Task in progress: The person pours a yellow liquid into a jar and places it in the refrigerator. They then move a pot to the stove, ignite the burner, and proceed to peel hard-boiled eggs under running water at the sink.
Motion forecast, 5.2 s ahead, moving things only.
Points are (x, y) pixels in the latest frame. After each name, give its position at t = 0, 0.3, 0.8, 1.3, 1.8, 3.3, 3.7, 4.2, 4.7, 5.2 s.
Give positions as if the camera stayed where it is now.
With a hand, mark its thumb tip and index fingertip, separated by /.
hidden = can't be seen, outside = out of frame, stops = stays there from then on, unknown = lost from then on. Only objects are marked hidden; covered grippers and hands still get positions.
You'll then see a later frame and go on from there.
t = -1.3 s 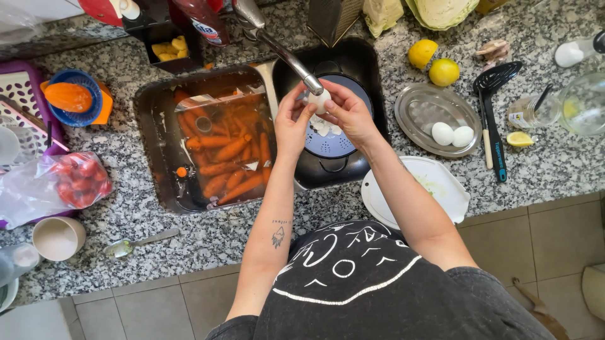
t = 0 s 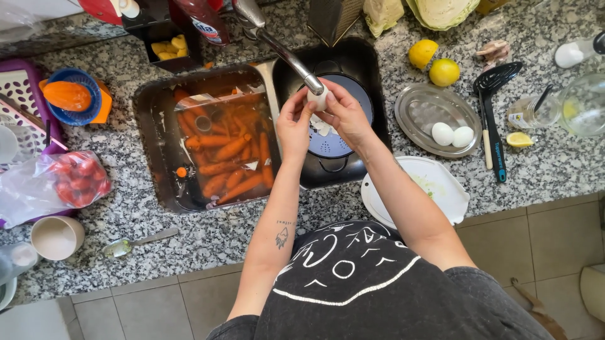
left hand: (316, 100)/(305, 87) (319, 104)/(302, 89) (318, 101)/(307, 87) (317, 102)/(305, 94) (313, 103)/(310, 92) (321, 105)/(311, 95) (317, 103)/(309, 95) (322, 106)/(310, 100) (308, 102)/(302, 104) (317, 105)/(302, 99)
right hand: (325, 93)/(318, 81) (325, 97)/(320, 83) (322, 98)/(319, 78) (319, 102)/(318, 83) (315, 105)/(321, 82) (327, 89)/(319, 80) (325, 90)/(317, 82) (324, 88)/(318, 79) (321, 95)/(318, 82) (324, 94)/(319, 83)

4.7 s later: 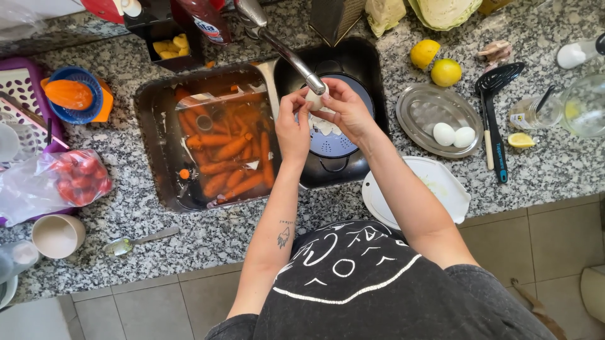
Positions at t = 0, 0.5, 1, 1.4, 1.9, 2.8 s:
left hand: (309, 101)/(303, 103) (318, 104)/(302, 98) (317, 102)/(311, 95) (320, 106)/(308, 92) (313, 102)/(308, 97) (319, 105)/(312, 92)

